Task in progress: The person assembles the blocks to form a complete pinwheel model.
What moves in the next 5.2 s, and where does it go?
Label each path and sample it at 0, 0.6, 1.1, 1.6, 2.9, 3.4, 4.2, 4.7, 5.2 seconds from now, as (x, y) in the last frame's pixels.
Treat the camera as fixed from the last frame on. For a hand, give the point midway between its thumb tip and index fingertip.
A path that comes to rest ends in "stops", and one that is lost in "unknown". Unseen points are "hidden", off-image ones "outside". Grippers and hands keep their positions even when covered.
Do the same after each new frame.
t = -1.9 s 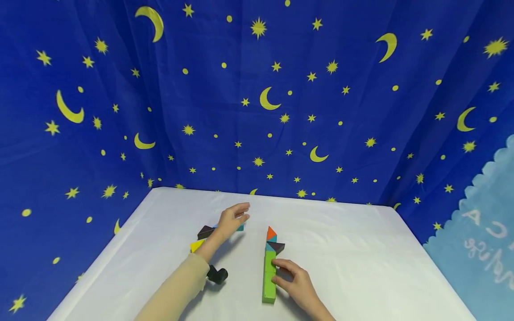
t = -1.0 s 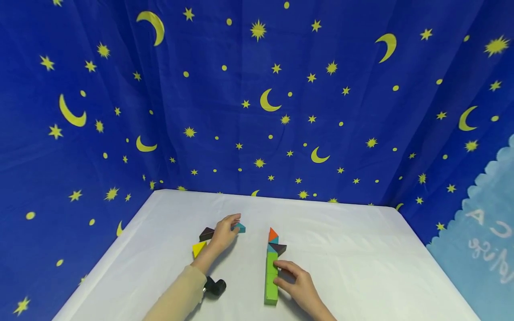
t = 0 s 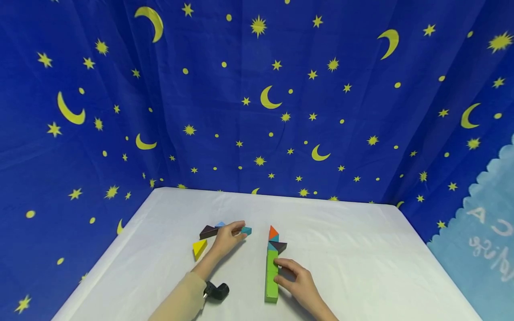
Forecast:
teal triangular block: (246, 231) (246, 236) (249, 235) (250, 236) (251, 237) (252, 237) stops
left hand: (244, 228) (244, 232) (246, 233) (246, 234) (248, 236) (249, 238) stops

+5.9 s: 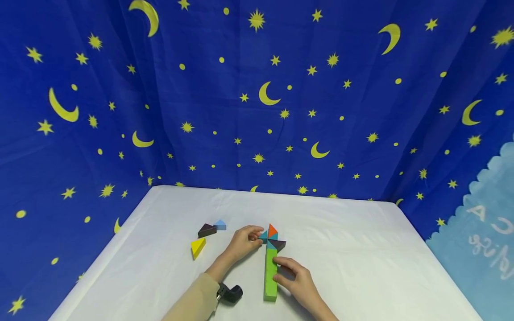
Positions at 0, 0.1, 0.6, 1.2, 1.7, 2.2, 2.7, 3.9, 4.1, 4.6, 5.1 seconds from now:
dark brown triangular block: (206, 230) (206, 230) (206, 230) (206, 230) (206, 230) (206, 230) (204, 229) (239, 240) (239, 238) (241, 236) (245, 232)
left hand: (261, 236) (261, 235) (262, 235) (257, 227) (219, 213) (202, 222) (203, 224) (232, 230) (236, 233) (238, 232) (240, 229)

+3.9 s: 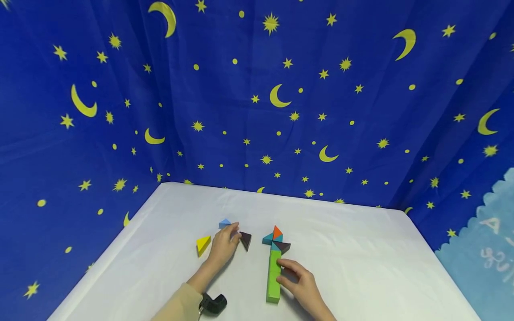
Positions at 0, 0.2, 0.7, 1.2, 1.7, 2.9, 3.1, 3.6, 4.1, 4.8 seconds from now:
dark brown triangular block: (245, 240) (245, 237) (247, 235) (251, 232) (255, 232) (262, 233) stops
left hand: (238, 229) (242, 233) (244, 232) (246, 228) (248, 226) (256, 227) (257, 227) (255, 222) (229, 211) (225, 222)

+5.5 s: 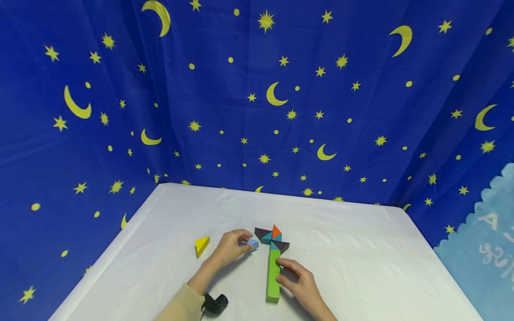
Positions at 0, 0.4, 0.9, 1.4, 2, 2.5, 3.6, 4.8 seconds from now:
light blue triangular block: (253, 243) (256, 246) (258, 245) (259, 245) (259, 245) (259, 245) (264, 244) (240, 227)
left hand: (250, 241) (255, 246) (255, 247) (257, 245) (257, 245) (257, 245) (262, 245) (239, 227)

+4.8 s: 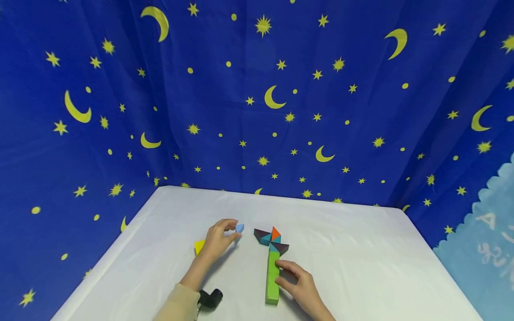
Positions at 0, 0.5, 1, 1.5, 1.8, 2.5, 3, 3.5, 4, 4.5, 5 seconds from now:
teal triangular block: (266, 239) (266, 239) (266, 239) (266, 239) (266, 239) (266, 239) (266, 239) (267, 238) (263, 235) (256, 237) (256, 236)
dark brown triangular block: (260, 234) (260, 234) (260, 234) (261, 233) (261, 234) (245, 224) stops
light blue triangular block: (239, 228) (219, 227) stops
left hand: (238, 229) (217, 227) (235, 221) (256, 229) (258, 232) (243, 223) (256, 226) (264, 237) (260, 233) stops

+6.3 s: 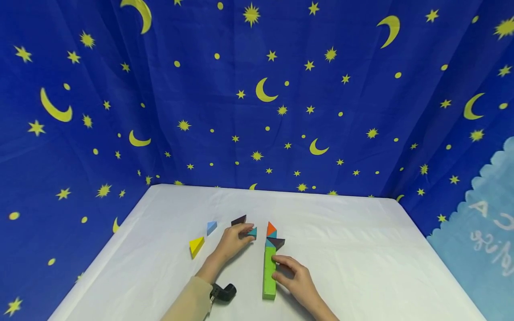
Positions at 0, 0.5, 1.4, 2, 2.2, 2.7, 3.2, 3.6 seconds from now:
dark brown triangular block: (239, 220) (239, 220) (239, 220) (239, 220) (239, 220) (240, 221) (254, 226) (256, 228)
left hand: (252, 232) (257, 232) (261, 232) (257, 224) (247, 217) (241, 218) (254, 224) (256, 226)

